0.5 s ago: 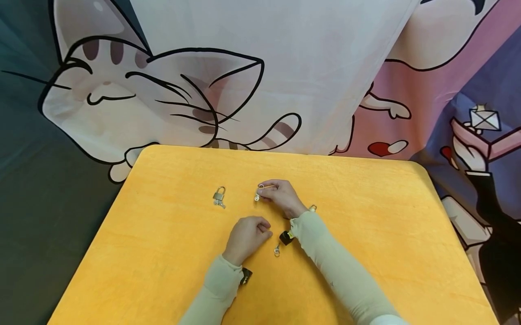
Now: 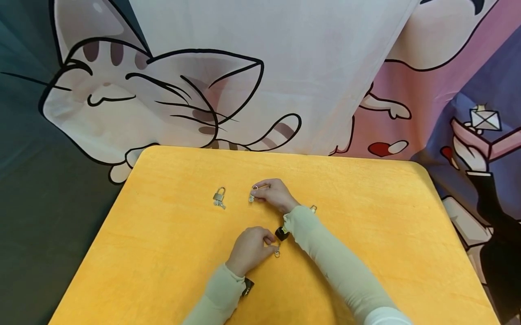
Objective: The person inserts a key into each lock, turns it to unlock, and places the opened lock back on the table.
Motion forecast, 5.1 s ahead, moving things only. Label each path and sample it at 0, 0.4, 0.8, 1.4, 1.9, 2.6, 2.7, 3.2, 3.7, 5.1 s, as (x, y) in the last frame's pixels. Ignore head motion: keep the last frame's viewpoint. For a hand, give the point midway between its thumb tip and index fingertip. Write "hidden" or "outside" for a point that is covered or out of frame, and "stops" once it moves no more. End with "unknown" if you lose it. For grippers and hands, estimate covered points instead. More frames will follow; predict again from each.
silver key with ring: (277, 251) (277, 248) (277, 248) (278, 248) (278, 249) (277, 248) (277, 248) (280, 240) (281, 231) (277, 219)
left hand: (277, 248) (280, 254) (280, 255) (279, 256) (279, 258) (276, 253) (276, 252) (280, 244) (280, 234) (275, 222)
right hand: (251, 191) (247, 192) (244, 194) (245, 193) (249, 191) (271, 190) (274, 195) (285, 207) stops

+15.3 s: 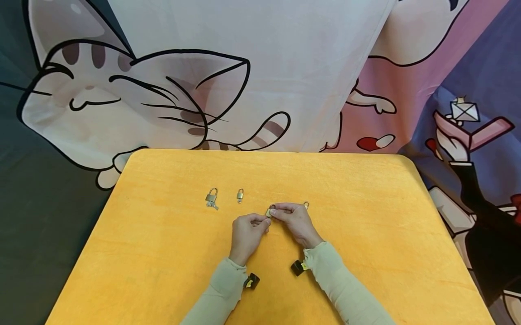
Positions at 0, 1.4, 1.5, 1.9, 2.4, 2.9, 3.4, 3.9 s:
medium brass padlock: (269, 211) (269, 211) (269, 211) (268, 210) (267, 209) (264, 202) (256, 198) (258, 196)
silver key with ring: (267, 218) (267, 217) (267, 217) (266, 216) (264, 214) (263, 210) (255, 206) (257, 203)
right hand: (270, 210) (270, 210) (270, 210) (269, 209) (267, 208) (264, 200) (255, 196) (256, 194)

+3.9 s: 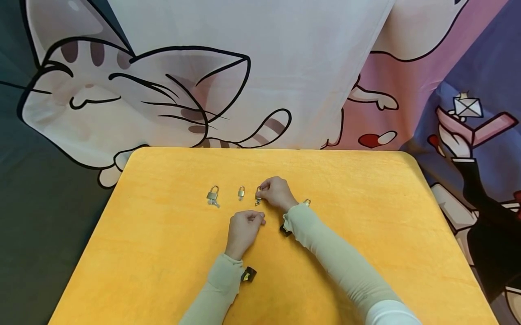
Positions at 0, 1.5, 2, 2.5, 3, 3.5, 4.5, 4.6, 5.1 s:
small brass padlock: (307, 202) (307, 202) (305, 203) (305, 202) (304, 201) (304, 200) (294, 197) (292, 197) (285, 199)
small silver key: hidden (312, 240) (314, 243) (314, 243) (311, 245) (309, 244) (286, 221) (284, 218) (279, 214)
left hand: (264, 217) (299, 228) (313, 244) (312, 245) (309, 246) (306, 248) (285, 227) (283, 224) (279, 217)
right hand: (257, 192) (307, 198) (306, 201) (305, 201) (303, 204) (303, 203) (293, 197) (291, 196) (285, 199)

